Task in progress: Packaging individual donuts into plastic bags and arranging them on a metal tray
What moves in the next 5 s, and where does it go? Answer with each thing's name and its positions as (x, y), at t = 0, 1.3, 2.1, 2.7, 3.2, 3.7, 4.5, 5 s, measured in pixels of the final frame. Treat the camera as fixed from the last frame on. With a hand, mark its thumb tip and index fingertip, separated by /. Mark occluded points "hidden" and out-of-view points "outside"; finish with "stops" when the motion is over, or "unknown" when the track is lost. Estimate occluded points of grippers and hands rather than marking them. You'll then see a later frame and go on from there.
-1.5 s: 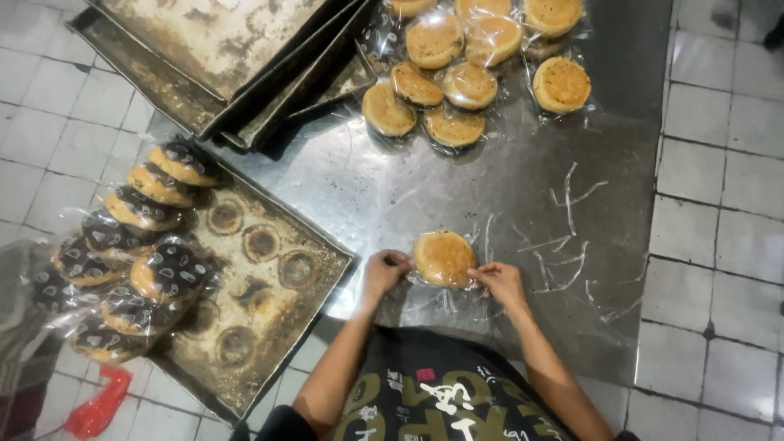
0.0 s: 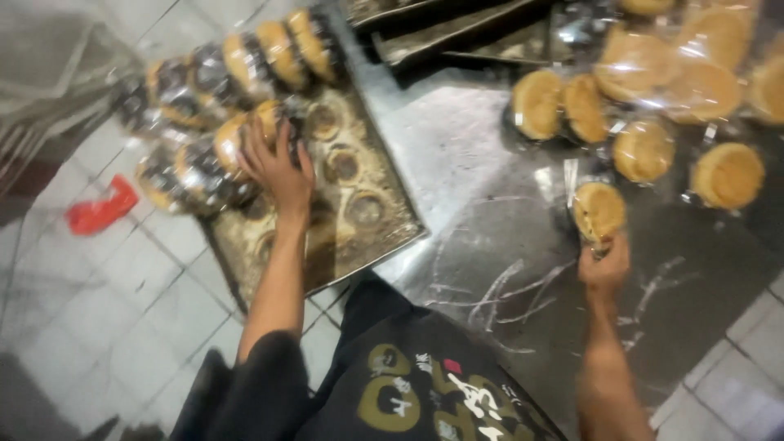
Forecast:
bagged chocolate-topped donut: (599, 211) (528, 334) (533, 251) (515, 255) (511, 266) (344, 128) (304, 115) (304, 115)
bagged chocolate-topped donut: (539, 104) (539, 104) (539, 104) (539, 104) (539, 104) (539, 104) (543, 142) (478, 286)
left hand: (302, 148)/(292, 125) (541, 326)/(534, 307) (525, 246)/(505, 240) (480, 245)/(474, 246) (480, 258)/(481, 257) (324, 209)/(326, 207) (347, 210)/(352, 205) (484, 260)/(495, 251)
right hand: (590, 243)/(603, 236) (542, 330)/(532, 321) (611, 386)/(645, 341) (545, 283)/(542, 290) (526, 293)/(523, 277) (356, 177)/(350, 116) (531, 164)/(544, 140) (502, 301)/(525, 265)

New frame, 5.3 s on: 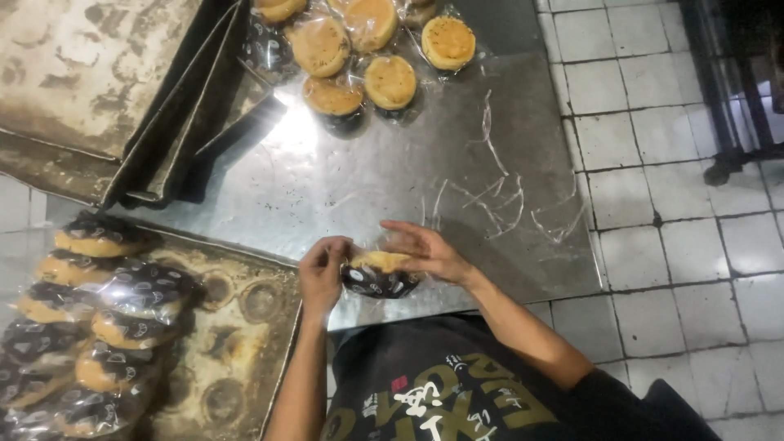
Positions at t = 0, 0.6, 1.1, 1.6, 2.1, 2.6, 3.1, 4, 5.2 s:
bagged chocolate-topped donut: (380, 273) (388, 289) (347, 228) (383, 208) (390, 230) (320, 253) (150, 264) hidden (155, 271)
bagged chocolate-topped donut: (391, 83) (391, 83) (391, 83) (391, 83) (391, 83) (391, 83) (391, 83) (391, 83) (351, 234)
left hand: (347, 244)/(355, 250) (396, 284)/(378, 275) (336, 221)/(326, 229) (339, 215)/(338, 223) (360, 245)/(363, 247) (266, 286)/(264, 282) (230, 340)/(241, 330) (369, 245)/(377, 242) (330, 246)/(329, 212)
right hand: (398, 264)/(385, 231) (392, 285)/(395, 277) (493, 234)/(495, 169) (421, 201)/(422, 205) (416, 227)/(421, 219) (345, 266)/(330, 249) (192, 281)/(141, 267) (399, 107)/(419, 109) (363, 243)/(378, 196)

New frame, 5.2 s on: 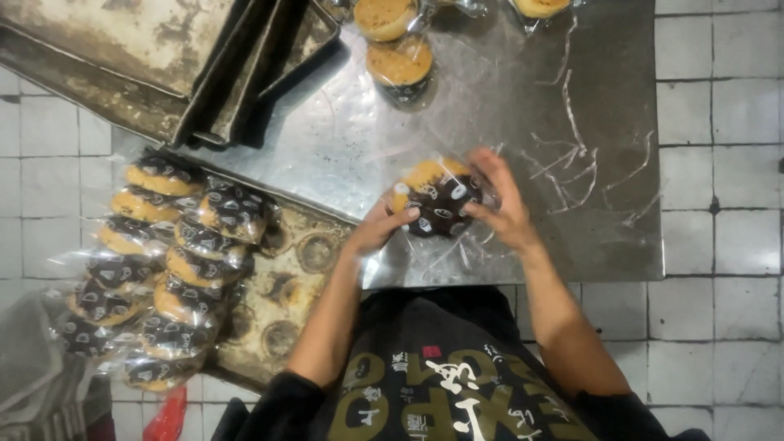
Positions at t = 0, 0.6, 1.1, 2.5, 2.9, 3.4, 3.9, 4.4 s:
bagged chocolate-topped donut: (435, 198) (411, 236) (409, 277) (452, 199) (444, 193) (288, 204) (276, 366) (239, 372)
left hand: (424, 211)/(419, 174) (365, 188)/(380, 187) (421, 283)/(420, 263) (417, 209)/(412, 207) (415, 201)/(417, 203) (296, 273)/(299, 267) (253, 370)/(233, 369) (196, 410)/(163, 425)
right hand: (459, 212)/(477, 163) (450, 211)/(432, 212) (419, 282)/(425, 272) (483, 209)/(489, 212) (470, 203)/(468, 197) (308, 238)/(289, 192) (313, 328)/(279, 323) (410, 109)/(410, 81)

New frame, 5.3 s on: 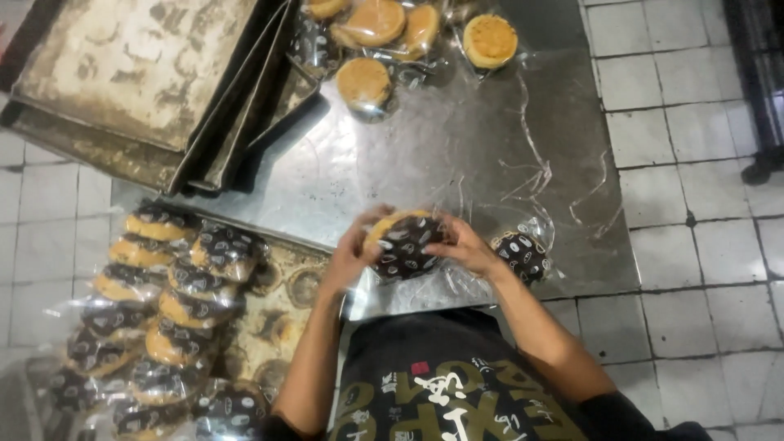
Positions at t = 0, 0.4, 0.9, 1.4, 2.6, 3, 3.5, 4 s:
bagged chocolate-topped donut: (405, 243) (381, 258) (370, 295) (330, 219) (421, 237) (433, 192) (431, 207) (311, 302)
bagged chocolate-topped donut: hidden hidden hidden hidden hidden (468, 60) (468, 60) (458, 125)
left hand: (386, 251)/(386, 217) (338, 216)/(347, 217) (380, 291)/(376, 279) (300, 227)/(293, 233) (374, 202)/(372, 211) (391, 205)/(386, 209) (407, 222)/(402, 222) (302, 309)/(294, 305)
right hand: (421, 253)/(414, 223) (402, 267)/(395, 232) (378, 298)/(382, 291) (488, 259)/(491, 225) (485, 224)/(471, 233) (475, 193)/(474, 202) (451, 205)/(461, 205) (417, 155)/(410, 131)

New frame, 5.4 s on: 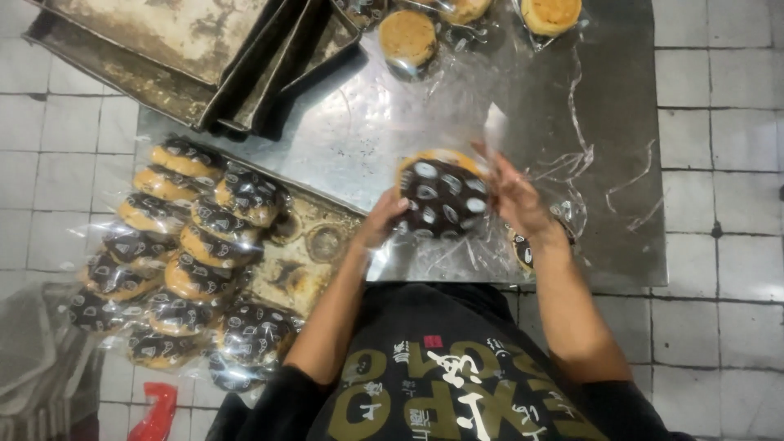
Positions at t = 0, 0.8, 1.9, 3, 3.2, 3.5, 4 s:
bagged chocolate-topped donut: (442, 194) (424, 241) (493, 192) (444, 187) (384, 226) (294, 282) (247, 323)
left hand: (420, 197)/(437, 186) (414, 196)/(405, 189) (452, 138)/(447, 151) (411, 212)/(406, 210) (347, 222)/(374, 226) (308, 275)/(284, 280) (265, 302)/(245, 298)
right hand: (492, 181)/(481, 147) (436, 189)/(434, 198) (533, 212)/(543, 156) (467, 202)/(478, 186) (418, 242)/(422, 232) (363, 228)/(352, 222) (417, 171)/(398, 126)

